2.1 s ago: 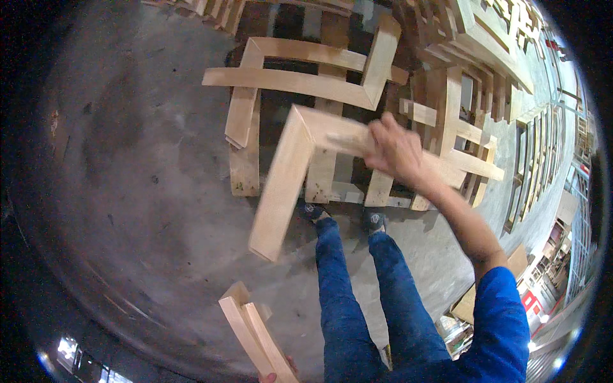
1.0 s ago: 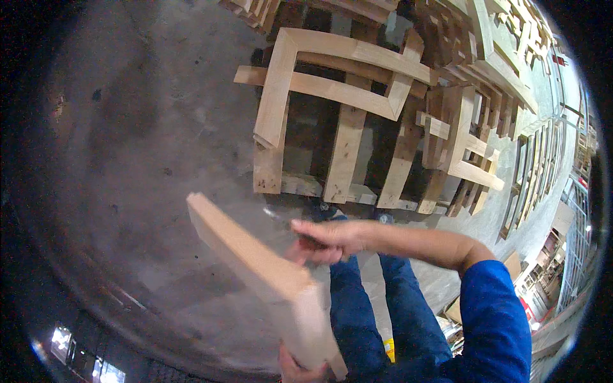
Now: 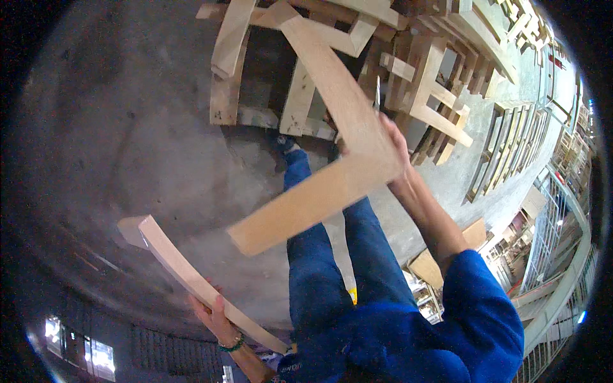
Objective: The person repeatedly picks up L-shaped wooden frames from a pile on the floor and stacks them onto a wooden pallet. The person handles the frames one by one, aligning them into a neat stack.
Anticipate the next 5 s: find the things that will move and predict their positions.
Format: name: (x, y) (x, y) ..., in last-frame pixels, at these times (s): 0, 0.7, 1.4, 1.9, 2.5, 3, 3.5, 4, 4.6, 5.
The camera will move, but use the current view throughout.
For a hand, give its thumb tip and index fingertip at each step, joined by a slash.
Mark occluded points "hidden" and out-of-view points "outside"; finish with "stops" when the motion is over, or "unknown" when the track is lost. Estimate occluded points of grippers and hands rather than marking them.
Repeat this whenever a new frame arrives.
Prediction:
L-shaped wooden frame: (342, 101) (299, 37) stops
L-shaped wooden frame: (187, 274) (198, 258) (229, 124) (318, 89) (287, 56) outside outside outside outside outside
small metal knife: (377, 100) (310, 53) (315, 119) (346, 96) (430, 59) (347, 147) (346, 167) (364, 67) (356, 58) (357, 63)
left hand: (218, 298)/(199, 283) (228, 290)/(215, 278) (274, 222)/(238, 204) (320, 191)/(288, 146) (222, 127)/(187, 112) (234, 27)/(203, 10) (235, 52)/(212, 39) (244, 41)/(225, 28) (228, 42)/(202, 30) (222, 47)/(204, 37)
right hand: (378, 118)/(345, 118) (328, 63)/(329, 36) (296, 143)/(286, 124) (321, 118)/(318, 104) (413, 61)/(413, 43) (346, 162)/(344, 158) (346, 180)/(342, 178) (349, 53)/(349, 53) (345, 41)/(341, 44) (345, 46)/(341, 51)

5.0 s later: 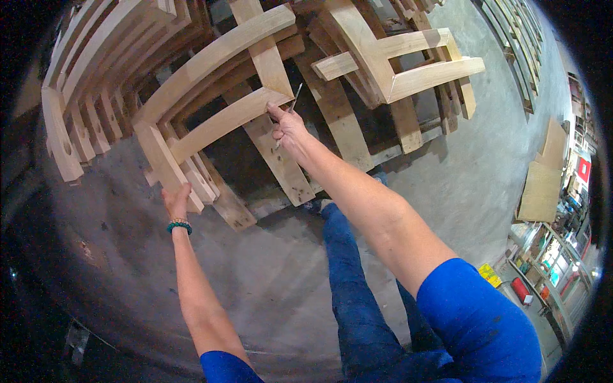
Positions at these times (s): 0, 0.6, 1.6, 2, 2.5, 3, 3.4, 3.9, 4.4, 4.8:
small metal knife: (294, 101) (406, 180) (510, 251) (532, 233) (564, 100) hidden hidden hidden hidden hidden
left hand: (188, 181)/(173, 179) (227, 252)/(197, 247) (409, 325)/(392, 314) (535, 224)/(525, 222) (545, 161)/(541, 170) unknown
right hand: (267, 99)/(272, 103) (411, 193)/(409, 194) (504, 256)/(500, 256) (531, 234)/(527, 233) (563, 102)/(560, 103) (559, 108)/(558, 110) unknown

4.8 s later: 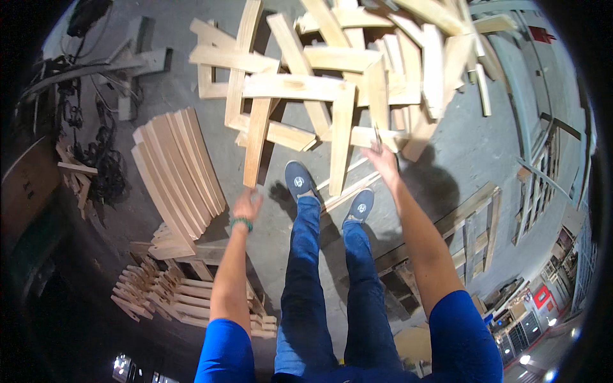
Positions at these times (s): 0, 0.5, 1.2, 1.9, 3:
small metal knife: (377, 140) (367, 124) (238, 168) (327, 94) (311, 158)
L-shaped wooden frame: (340, 99) (341, 107) (210, 127) (246, 227) (220, 214)
L-shaped wooden frame: (261, 111) (268, 115) (217, 175) (248, 233) (227, 226)
L-shaped wooden frame: (300, 69) (300, 69) (300, 69) (297, 96) (192, 196)
left hand: (262, 194)/(255, 187) (281, 115)/(265, 108) (231, 206)/(239, 176) (254, 230)/(252, 218) (233, 247)/(271, 210)
right hand: (361, 147)/(370, 139) (343, 130)/(351, 124) (236, 172)/(251, 158) (306, 99)/(313, 97) (291, 177)/(289, 173)

